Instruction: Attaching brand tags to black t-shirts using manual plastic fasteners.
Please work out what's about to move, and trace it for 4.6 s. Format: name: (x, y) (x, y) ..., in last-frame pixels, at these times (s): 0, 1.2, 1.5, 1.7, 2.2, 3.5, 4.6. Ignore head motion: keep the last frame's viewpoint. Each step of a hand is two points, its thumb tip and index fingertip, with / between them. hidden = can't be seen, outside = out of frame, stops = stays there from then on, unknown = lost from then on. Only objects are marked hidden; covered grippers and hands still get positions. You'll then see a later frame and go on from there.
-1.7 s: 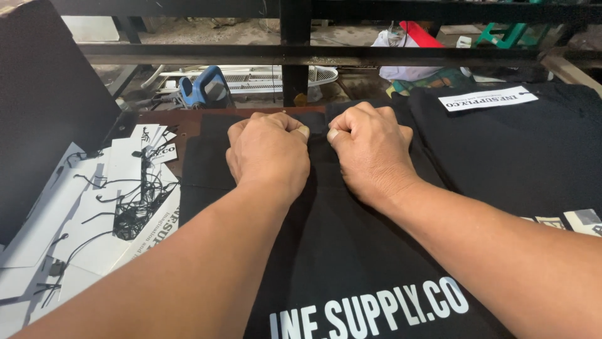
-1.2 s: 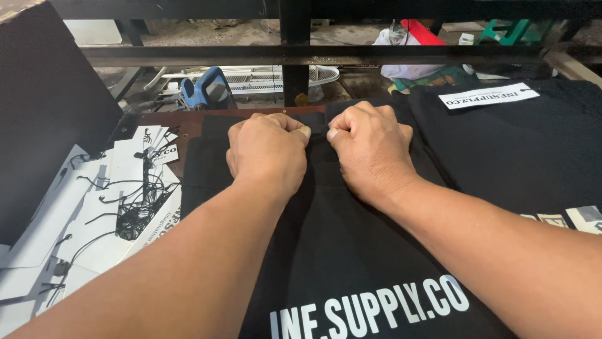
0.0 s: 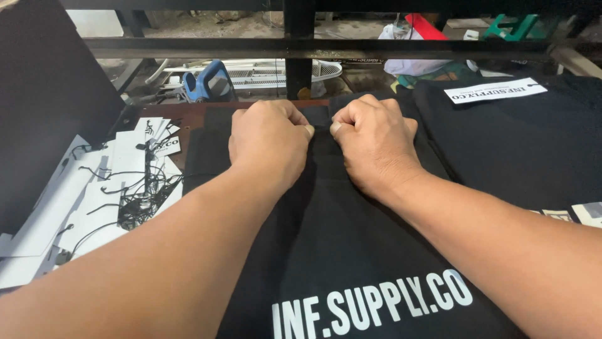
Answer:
thin black plastic tag fastener: (315, 130) (306, 124) (305, 122) (303, 124) (296, 115) (315, 128) (305, 130)
left hand: (306, 127)/(307, 133) (288, 124)/(300, 127) (288, 122)/(297, 128) (285, 126)/(294, 135) (278, 119)/(288, 124) (300, 126)/(307, 135) (285, 122)/(288, 127)
right hand: (341, 124)/(341, 142) (345, 125)/(340, 143) (345, 126)/(341, 145) (344, 127)/(341, 146) (342, 126)/(340, 142) (316, 126)/(321, 136) (328, 134)/(326, 139)

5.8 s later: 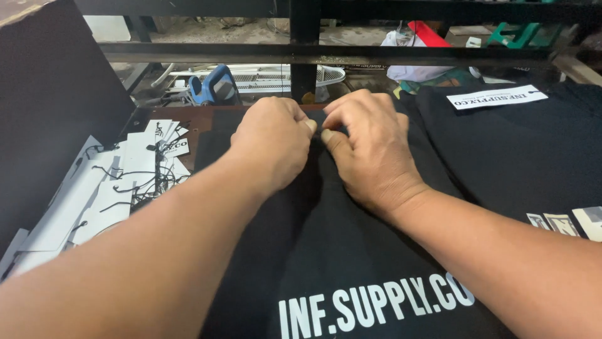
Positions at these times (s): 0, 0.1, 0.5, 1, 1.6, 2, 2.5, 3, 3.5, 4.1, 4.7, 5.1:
left hand: (302, 122)/(305, 131) (301, 121)/(298, 132) (303, 132)/(300, 142) (310, 133)/(315, 143) (308, 133)/(315, 145) (290, 119)/(299, 124) (294, 119)/(296, 126) (290, 119)/(296, 125) (292, 116)/(294, 122) (289, 116)/(291, 122) (290, 116)/(295, 123) (298, 119)/(310, 124)
right hand: (326, 133)/(330, 131) (343, 139)/(343, 131) (329, 133)/(331, 137) (327, 127)/(328, 134) (341, 136)/(335, 136) (340, 129)/(335, 137) (341, 129)/(337, 140) (341, 127)/(335, 137) (339, 125)/(335, 137) (339, 127)/(336, 140) (340, 126)/(334, 140) (338, 130)/(335, 140)

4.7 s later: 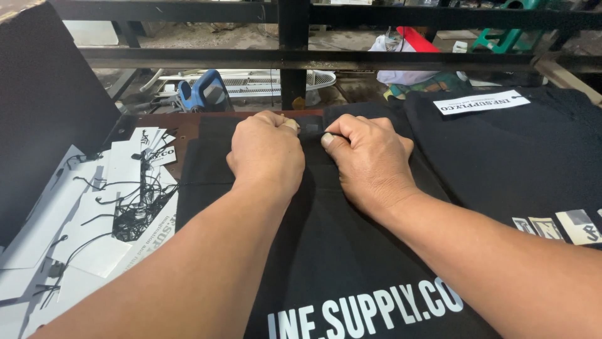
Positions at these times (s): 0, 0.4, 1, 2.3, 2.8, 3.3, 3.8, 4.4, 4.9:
thin black plastic tag fastener: (302, 129) (305, 129) (307, 131) (309, 133) (313, 133) (310, 125) (314, 134) (317, 139) (315, 140)
left hand: (279, 123)/(285, 129) (288, 126)/(300, 130) (284, 124)/(288, 131) (288, 133)/(298, 133) (293, 129)/(301, 133) (289, 126)/(296, 127) (292, 133)/(301, 136) (296, 135)/(310, 139) (300, 138)/(313, 145)
right hand: (329, 132)/(323, 147) (327, 137)/(325, 147) (328, 137)/(323, 147) (324, 136)/(319, 148) (325, 132)/(319, 145) (327, 132)/(318, 142) (327, 132)/(318, 143) (333, 134)/(331, 128) (320, 141)/(325, 149)

